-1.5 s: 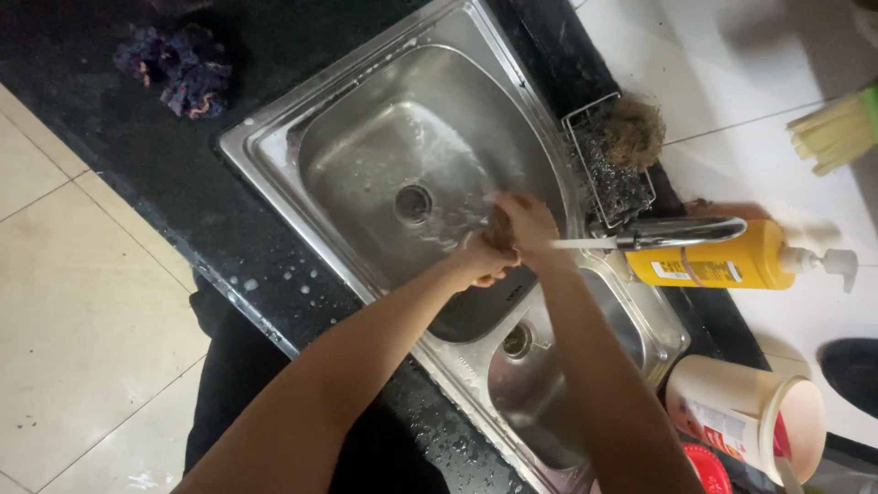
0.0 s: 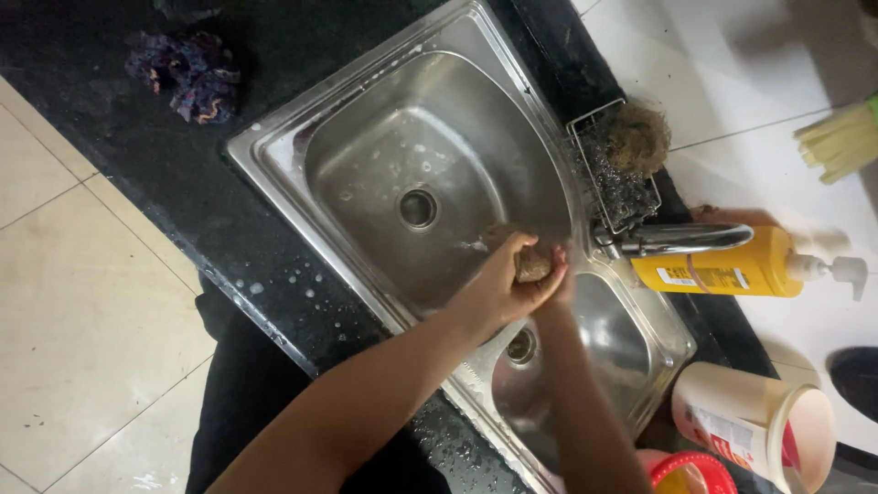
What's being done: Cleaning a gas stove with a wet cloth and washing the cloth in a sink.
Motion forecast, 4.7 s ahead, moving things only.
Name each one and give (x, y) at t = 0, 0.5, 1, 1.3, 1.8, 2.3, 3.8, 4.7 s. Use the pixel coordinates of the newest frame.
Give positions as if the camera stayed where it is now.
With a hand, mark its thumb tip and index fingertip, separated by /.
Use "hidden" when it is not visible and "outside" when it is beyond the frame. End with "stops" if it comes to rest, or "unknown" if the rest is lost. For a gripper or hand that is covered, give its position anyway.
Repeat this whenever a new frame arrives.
tan terry cloth: (530, 262) (527, 271) (493, 235) (499, 268) (512, 332) (529, 415) outside outside
left hand: (538, 240)/(552, 254) (540, 247)/(548, 243) (529, 258)/(518, 258) (512, 226)/(503, 223) (503, 242)/(485, 227) (531, 386)/(524, 377) outside outside
right hand: (575, 248)/(546, 233) (551, 239)/(537, 214) (473, 213)/(490, 211) (469, 193)/(477, 190) (473, 182)/(478, 189) (561, 470)/(563, 438) unknown

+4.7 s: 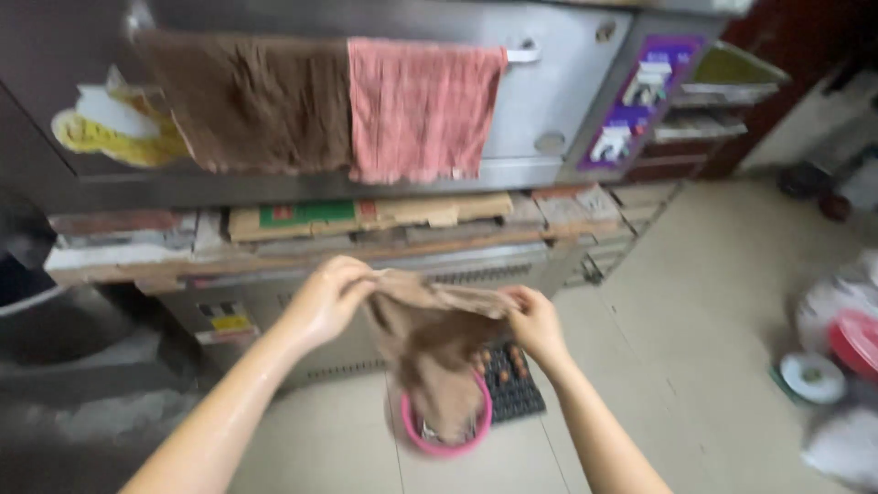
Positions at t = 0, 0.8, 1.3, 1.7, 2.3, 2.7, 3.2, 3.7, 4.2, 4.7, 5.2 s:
tan terry cloth: (439, 343) (589, 327) (635, 349) (617, 294) (585, 227) (531, 204) (541, 172) (490, 141) (414, 142) (395, 163) (421, 163)
pink checked towel: (418, 110) (418, 110) (448, 129) (473, 114) (522, 115) stops
dark brown towel: (254, 104) (254, 104) (254, 104) (254, 104) (304, 116) (359, 137) (325, 161) (283, 171) (277, 134) stops
left hand: (371, 292)/(373, 287) (612, 259)/(621, 239) (517, 104)/(504, 80) (536, 103)/(537, 66) (441, 96)/(440, 66) (317, 104)/(312, 76) (263, 122)/(282, 97) (264, 152)/(269, 117) (389, 157)/(392, 137) (351, 114)/(333, 117) (362, 121)/(342, 112)
right hand: (512, 312)/(504, 300) (507, 351)/(517, 342) (568, 315)/(587, 308) (583, 263)/(611, 256) (543, 206)/(554, 196) (486, 200)/(498, 180) (483, 171)/(492, 162) (427, 138)/(436, 124) (391, 96)/(420, 95) (455, 119)/(457, 105) (492, 151)/(484, 170)

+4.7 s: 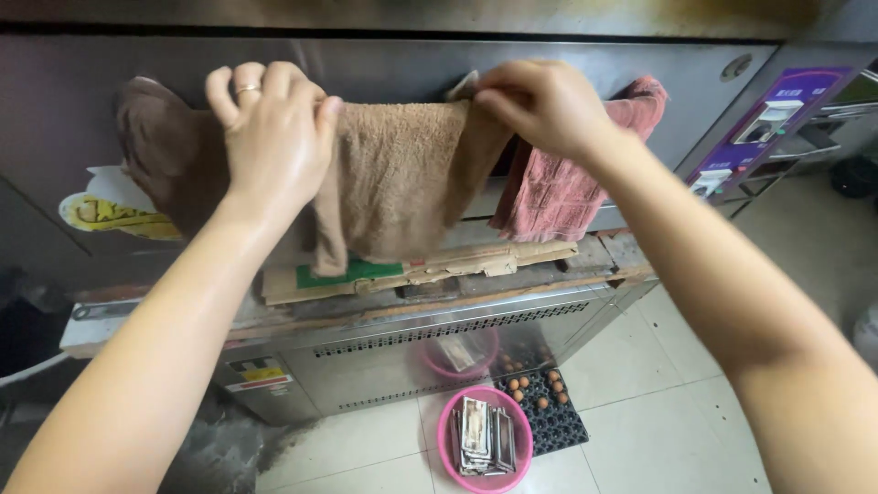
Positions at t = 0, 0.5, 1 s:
tan terry cloth: (398, 176) (433, 174) (423, 169)
left hand: (336, 108)/(313, 112) (351, 118)/(323, 106) (338, 190)/(313, 173)
right hand: (480, 113)/(482, 92) (526, 153)/(514, 176) (557, 141)/(574, 146)

